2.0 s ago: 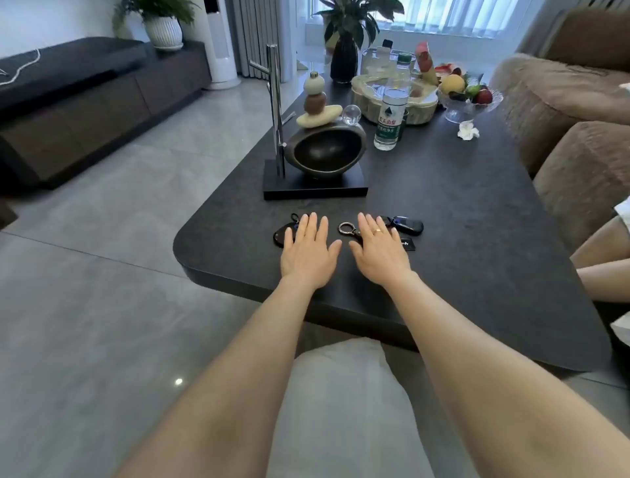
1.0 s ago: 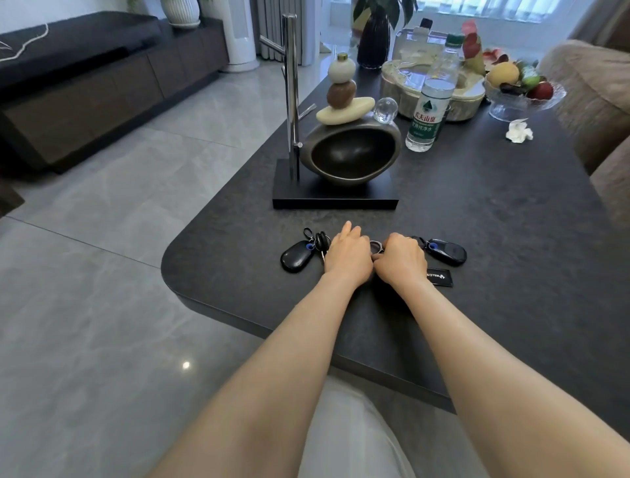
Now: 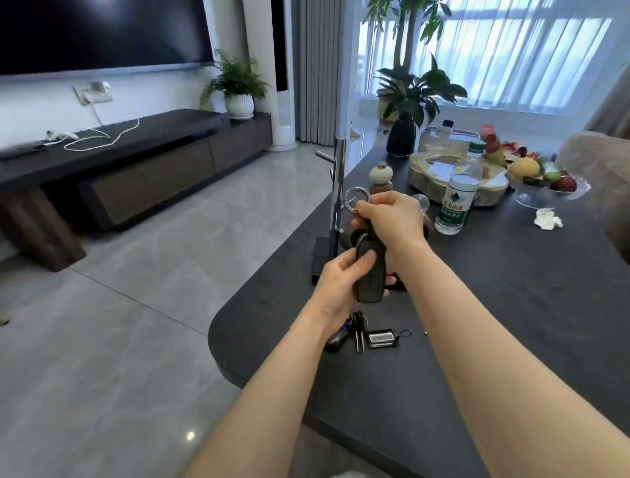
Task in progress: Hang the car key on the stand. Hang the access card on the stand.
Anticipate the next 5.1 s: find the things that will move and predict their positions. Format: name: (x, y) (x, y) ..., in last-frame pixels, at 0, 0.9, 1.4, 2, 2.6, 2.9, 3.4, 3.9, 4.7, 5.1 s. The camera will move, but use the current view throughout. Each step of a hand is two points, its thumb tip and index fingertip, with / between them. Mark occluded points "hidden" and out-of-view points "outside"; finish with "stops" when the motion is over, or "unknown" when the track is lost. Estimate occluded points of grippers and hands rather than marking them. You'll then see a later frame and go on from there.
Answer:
dark car key case with silver ring: (369, 261) (311, 208) (326, 211) stops
small black access card tag: (381, 339) (381, 339) (381, 339) (381, 339) (391, 342) (397, 328) (392, 299) (335, 263) stops
left hand: (375, 254)/(386, 256) (313, 199)/(319, 210) (324, 229)/(329, 221) (316, 227)/(319, 229) (385, 322)/(394, 307) (400, 332)/(400, 334) (381, 278)/(391, 281) (345, 242)/(349, 245) (335, 246)/(341, 246) (330, 287)/(332, 279)
right hand: (358, 208)/(362, 207) (334, 173)/(326, 175) (372, 290)/(368, 287) (406, 342)/(402, 334) (406, 340)/(402, 330) (403, 328)/(395, 324) (387, 265)/(386, 268) (345, 230)/(345, 233) (346, 262)/(342, 264) (337, 311)/(352, 300)

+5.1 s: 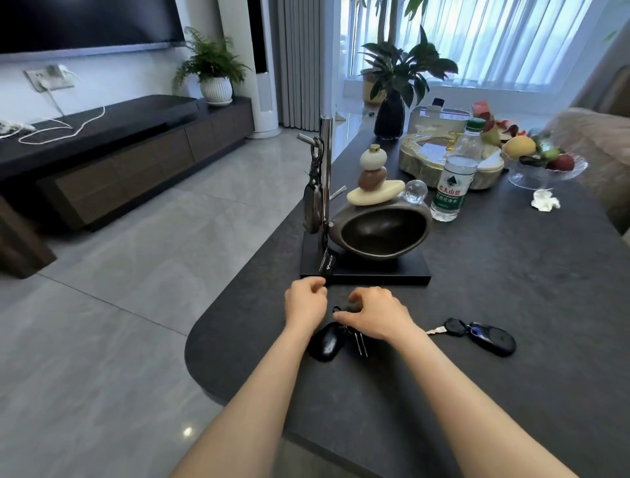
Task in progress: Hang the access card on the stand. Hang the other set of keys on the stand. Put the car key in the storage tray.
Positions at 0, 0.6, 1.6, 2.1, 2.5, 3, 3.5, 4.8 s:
black oval fob with two keys: (333, 340) (353, 334) (328, 277) (317, 272) (305, 261) (293, 159) (305, 171) (306, 169)
black oval fob with single key: (484, 336) (484, 336) (484, 336) (484, 336) (484, 336) hidden hidden (501, 359)
left hand: (322, 289)/(324, 279) (348, 339)/(343, 319) (327, 277)/(314, 265) (336, 267)/(342, 239) (319, 239)/(323, 242) (299, 132)/(302, 136) (309, 152)/(309, 147) (453, 341)/(440, 320)
right hand: (331, 316)/(347, 301) (358, 327)/(356, 315) (336, 275)/(336, 272) (333, 238)/(331, 244) (320, 238)/(322, 241) (304, 129)/(302, 129) (315, 142)/(310, 140) (480, 324)/(483, 314)

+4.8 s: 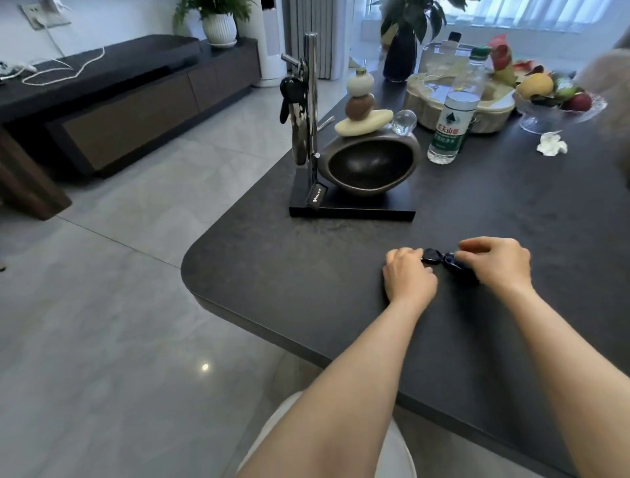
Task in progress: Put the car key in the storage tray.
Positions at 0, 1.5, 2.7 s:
black oval fob with single key: (451, 262) (390, 152) hidden
left hand: (425, 266)/(418, 250) (348, 172)/(355, 163) (343, 184)/(340, 169)
right hand: (453, 252)/(458, 244) (393, 167)/(401, 159) (380, 180)/(381, 179)

